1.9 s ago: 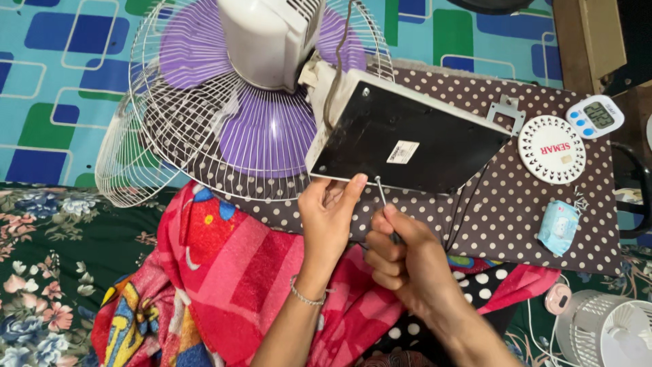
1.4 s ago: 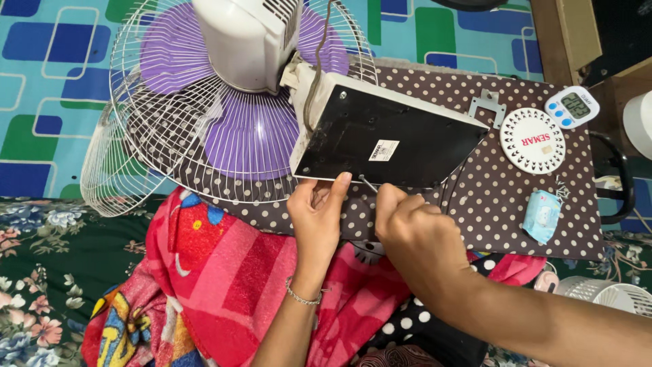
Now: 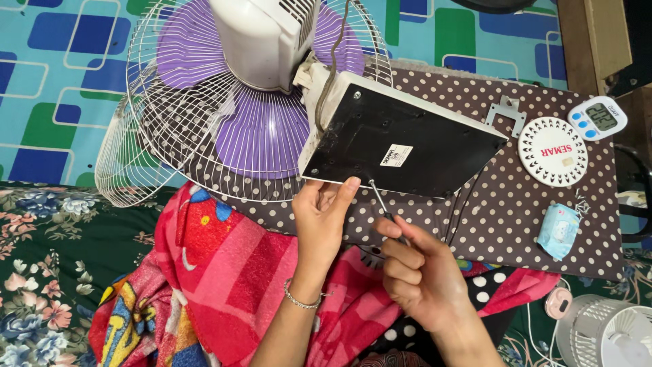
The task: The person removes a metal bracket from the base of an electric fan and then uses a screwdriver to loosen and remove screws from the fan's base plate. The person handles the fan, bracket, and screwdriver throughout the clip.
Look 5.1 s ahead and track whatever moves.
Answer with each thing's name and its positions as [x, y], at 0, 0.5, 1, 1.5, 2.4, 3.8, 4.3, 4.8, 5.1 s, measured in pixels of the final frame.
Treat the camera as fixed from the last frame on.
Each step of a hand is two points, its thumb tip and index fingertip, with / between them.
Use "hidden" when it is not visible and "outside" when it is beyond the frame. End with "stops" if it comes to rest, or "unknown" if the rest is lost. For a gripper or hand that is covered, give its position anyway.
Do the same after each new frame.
black-handled screwdriver: [391, 220] [385, 215] [391, 202] [384, 227] [389, 221] [383, 198] [390, 224] stops
right hand: [402, 220]/[402, 235] [386, 219]/[387, 244] [423, 218]/[421, 214] [393, 224]/[391, 251] [399, 217]/[403, 241] [424, 220]/[420, 211] [397, 218]/[399, 247] stops

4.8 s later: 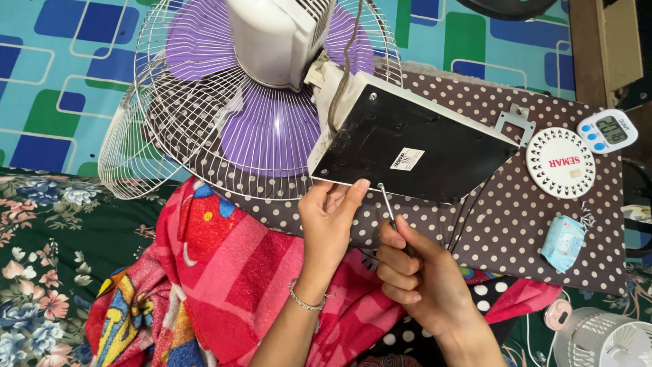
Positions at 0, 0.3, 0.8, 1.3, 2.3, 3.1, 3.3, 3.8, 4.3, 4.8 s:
right hand: [403, 221]/[403, 248] [403, 222]/[405, 250] [406, 217]/[407, 238] [398, 212]/[398, 241] [402, 239]/[382, 241] [400, 237]/[384, 254] [404, 235]/[389, 253] stops

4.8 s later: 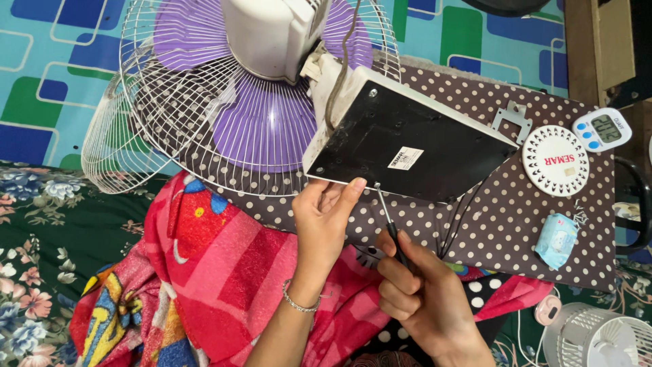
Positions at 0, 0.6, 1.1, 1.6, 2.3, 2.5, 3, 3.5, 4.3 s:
black-handled screwdriver: [392, 230] [402, 217] [386, 199] [411, 217] [403, 192] [416, 209] [420, 223] [410, 218] [486, 244]
small silver screw: [377, 185] [379, 181] [376, 184] [380, 178] hidden hidden hidden [381, 175] [420, 217]
left hand: [359, 182]/[356, 169] [362, 180]/[360, 169] [359, 180]/[356, 170] [363, 183]/[360, 159] [373, 196]/[381, 176] [376, 195]/[381, 177] [378, 191]/[385, 176] [381, 199]/[390, 176] [421, 221]/[421, 216]
right hand: [406, 237]/[392, 254] [402, 224]/[399, 251] [426, 234]/[422, 204] [420, 224]/[410, 227] [424, 227]/[413, 190] [420, 225]/[424, 192] [403, 238]/[434, 215] [410, 225]/[420, 219] [498, 249]/[486, 238]

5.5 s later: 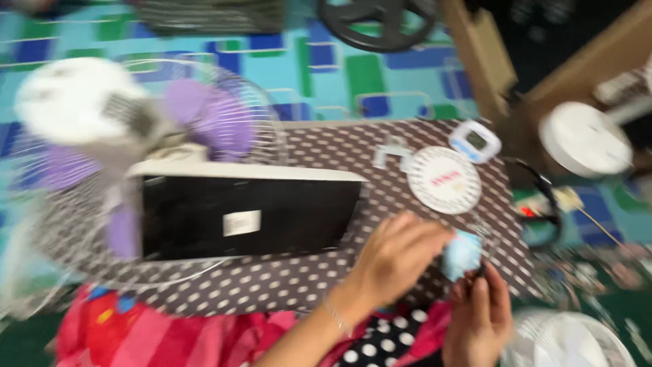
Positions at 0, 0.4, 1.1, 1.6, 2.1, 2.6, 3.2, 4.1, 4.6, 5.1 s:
black-handled screwdriver: [479, 271] [291, 276] [197, 282] [191, 270] [171, 284] [155, 292] [142, 281] [140, 297] [136, 270] [144, 301]
left hand: [434, 251]/[447, 236] [133, 268]/[101, 251] [153, 296]/[131, 290] [171, 318]/[134, 317] [160, 342]/[158, 320] [153, 343]/[142, 322] [151, 348]/[143, 334] [145, 353]/[139, 323] [164, 337]/[137, 328] [177, 315]/[138, 326]
right hand: [483, 282]/[486, 262] [296, 292]/[295, 255] [204, 293]/[209, 278] [188, 281]/[202, 270] [208, 270]/[201, 266] [192, 297]/[178, 286] [163, 298]/[155, 278] [147, 293]/[142, 278] [137, 303]/[125, 285] [150, 302]/[146, 287]

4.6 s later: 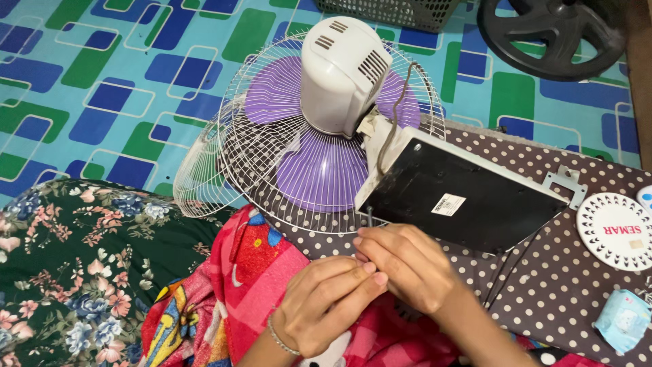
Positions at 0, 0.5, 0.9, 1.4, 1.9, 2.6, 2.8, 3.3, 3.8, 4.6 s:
black-handled screwdriver: [370, 224] [376, 254] [373, 256] [372, 254] [374, 249] [368, 244] [361, 247] [365, 250] [366, 241] [368, 240]
left hand: [376, 291]/[374, 275] [392, 276]/[383, 274] [389, 282]/[380, 274] [367, 300]/[382, 272] [390, 273]/[381, 271] [375, 293]/[391, 267] [369, 293]/[371, 270] [395, 273]/[384, 268] [400, 276]/[386, 267] [391, 276]/[380, 269]
right hand: [359, 253]/[364, 234] [372, 256]/[392, 243] [363, 257]/[387, 250] [372, 257]/[381, 246] [373, 265]/[380, 243] [376, 248]/[382, 235] [361, 263]/[364, 240] [363, 252]/[376, 244] [373, 265]/[372, 242] [370, 269]/[370, 243]

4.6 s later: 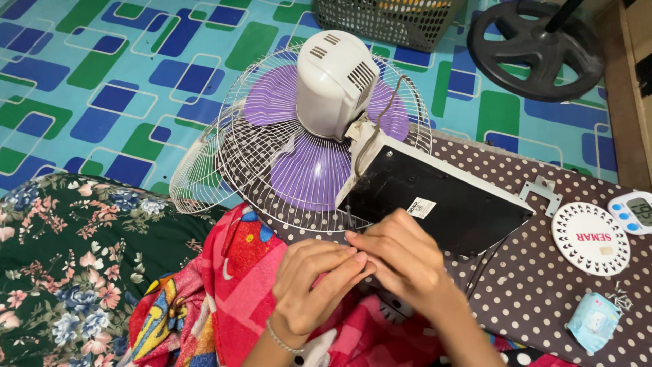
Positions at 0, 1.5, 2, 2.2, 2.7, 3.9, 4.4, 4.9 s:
black-handled screwdriver: [352, 228] [357, 239] [350, 240] [352, 249] [352, 237] [355, 243] [352, 232] [361, 240]
left hand: [373, 264]/[361, 254] [356, 281]/[364, 256] [366, 266]/[354, 257] [368, 262]/[352, 260] [353, 280]/[359, 259] [346, 280]/[354, 257] [357, 280]/[357, 254] [359, 273]/[361, 249]
right hand: [354, 257]/[354, 231] [359, 242]/[367, 234] [348, 259]/[342, 229] [342, 246]/[358, 231] [357, 245]/[355, 226] [351, 244]/[356, 231] [356, 251]/[358, 241] [370, 244]/[373, 233]

